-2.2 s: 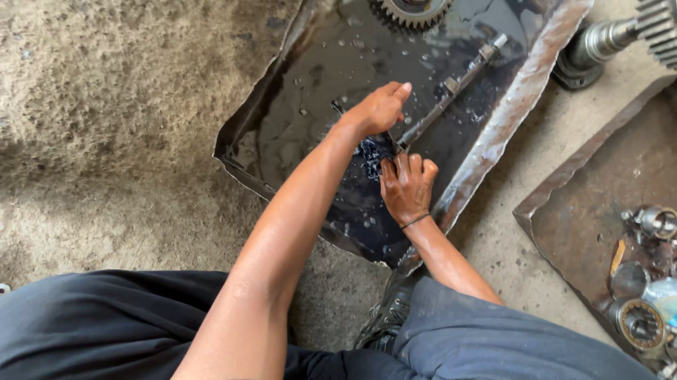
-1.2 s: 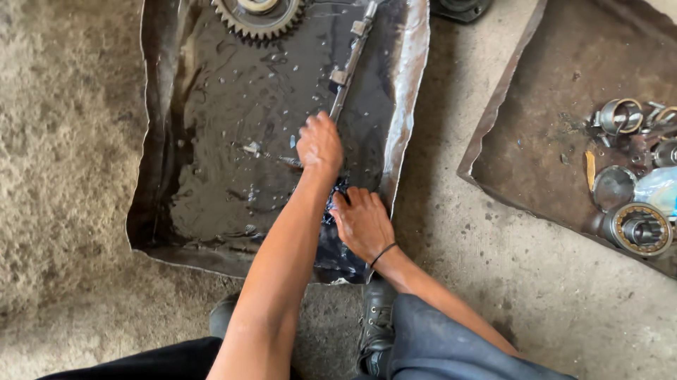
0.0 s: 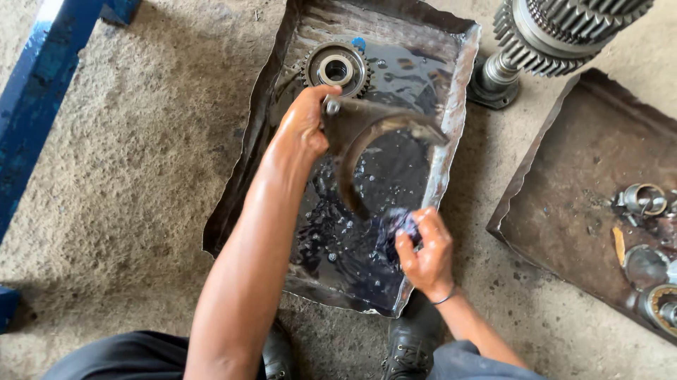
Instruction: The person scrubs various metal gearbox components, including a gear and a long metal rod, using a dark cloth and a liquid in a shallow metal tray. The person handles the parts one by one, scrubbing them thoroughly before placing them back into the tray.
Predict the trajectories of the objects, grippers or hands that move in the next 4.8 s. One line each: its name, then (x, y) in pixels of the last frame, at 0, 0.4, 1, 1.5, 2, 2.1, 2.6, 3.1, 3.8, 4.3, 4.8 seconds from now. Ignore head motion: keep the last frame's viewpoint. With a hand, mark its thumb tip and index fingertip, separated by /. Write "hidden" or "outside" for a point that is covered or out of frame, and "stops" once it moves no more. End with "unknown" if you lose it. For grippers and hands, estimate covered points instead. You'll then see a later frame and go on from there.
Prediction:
metal shift fork on a long rod: (354, 121) (356, 52) (338, 25) (330, 38) (318, 72) (315, 70) (298, 73) (306, 56) (327, 61) (317, 55) (328, 62)
dark blue patterned cloth: (400, 229) (368, 63) (326, 16) (327, 18) (309, 53) (313, 56) (295, 57) (307, 40) (329, 2) (320, 2) (341, 47)
left hand: (340, 87)/(347, 96) (329, 29)/(334, 25) (325, 12)/(341, 14) (340, 56)/(328, 45) (329, 77)/(326, 80) (329, 79)/(322, 76) (310, 79)/(309, 65) (316, 63)/(312, 54) (321, 73)/(318, 54) (317, 67)/(314, 48) (335, 71)/(332, 54)
right hand: (402, 230)/(409, 222) (380, 43)/(393, 36) (318, 46)/outside (333, 53)/outside (318, 89)/(304, 30) (319, 91)/(308, 32) (314, 80)/(309, 52) (321, 63)/(317, 45) outside outside (340, 59)/(322, 25)

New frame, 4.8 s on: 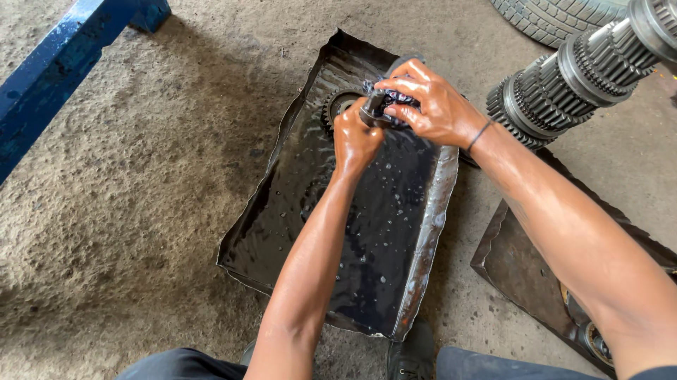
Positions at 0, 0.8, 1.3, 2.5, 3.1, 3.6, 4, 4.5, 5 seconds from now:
metal shift fork on a long rod: (371, 112) (370, 102) (368, 98) (391, 117) (395, 123) (398, 121) (391, 118) (378, 110) (366, 107)
dark blue patterned cloth: (394, 102) (393, 93) (390, 95) (397, 71) (400, 69) (406, 74) (399, 58) (378, 49) (406, 107)
left hand: (376, 119)/(376, 106) (372, 108)/(370, 95) (370, 109)/(369, 93) (387, 133)/(376, 97) (388, 138)/(379, 101) (393, 140)/(382, 101) (386, 138)/(374, 100) (374, 129)/(364, 94) (360, 120)/(356, 94)
right hand: (391, 111)/(381, 85) (388, 100)/(385, 84) (384, 102)/(382, 85) (391, 76)/(389, 67) (396, 74)/(399, 68) (400, 77)/(403, 68) (393, 64)/(395, 56) (377, 58)/(379, 50) (401, 115)/(390, 106)

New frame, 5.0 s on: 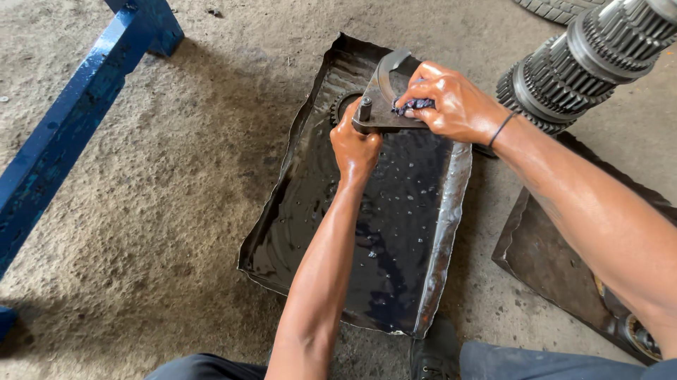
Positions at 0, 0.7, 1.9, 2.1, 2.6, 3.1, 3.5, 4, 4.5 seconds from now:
metal shift fork on a long rod: (377, 108) (373, 109) (375, 111) (371, 113) (390, 123) (366, 115) (366, 112) (370, 118) (351, 109)
dark blue patterned cloth: (416, 106) (417, 108) (412, 115) (387, 97) (408, 44) (383, 102) (420, 129) (376, 91) (440, 123)
left hand: (371, 121)/(366, 97) (368, 119)/(365, 99) (366, 121)/(367, 101) (369, 124)/(366, 97) (374, 135)/(375, 103) (366, 122)/(366, 100) (358, 124)/(359, 109) (366, 125)/(370, 108) (343, 116)/(346, 106)
right hand: (411, 113)/(400, 105) (412, 120)/(402, 113) (418, 119)/(406, 112) (386, 101)/(385, 88) (406, 51)/(412, 40) (382, 108)/(378, 94) (424, 141)/(401, 130) (376, 98)/(370, 82) (447, 129)/(427, 113)

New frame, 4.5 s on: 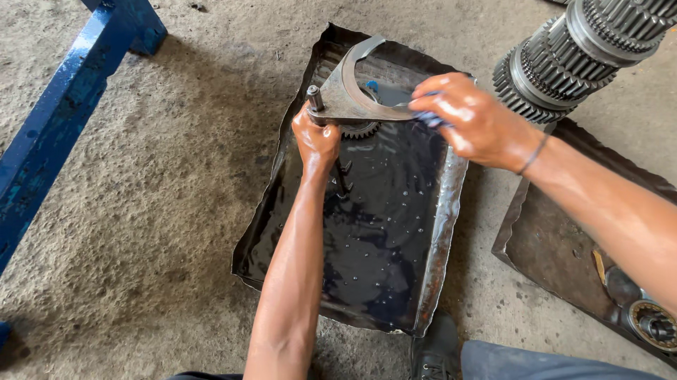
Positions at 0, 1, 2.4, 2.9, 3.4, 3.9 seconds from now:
metal shift fork on a long rod: (338, 102) (346, 111) (372, 103) (374, 108) (363, 112) (355, 100)
dark blue patterned cloth: (429, 116) (393, 192) (376, 38) (400, 22) (362, 83) (447, 101)
left hand: (331, 111)/(334, 100) (346, 123)/(343, 110) (366, 122)/(358, 88) (361, 124)/(361, 91) (360, 115)/(358, 94) (346, 113)/(346, 95)
right hand: (438, 122)/(415, 106) (394, 198)/(396, 173) (365, 45)/(379, 46) (383, 29)/(402, 31) (384, 109)/(361, 96) (465, 126)/(433, 111)

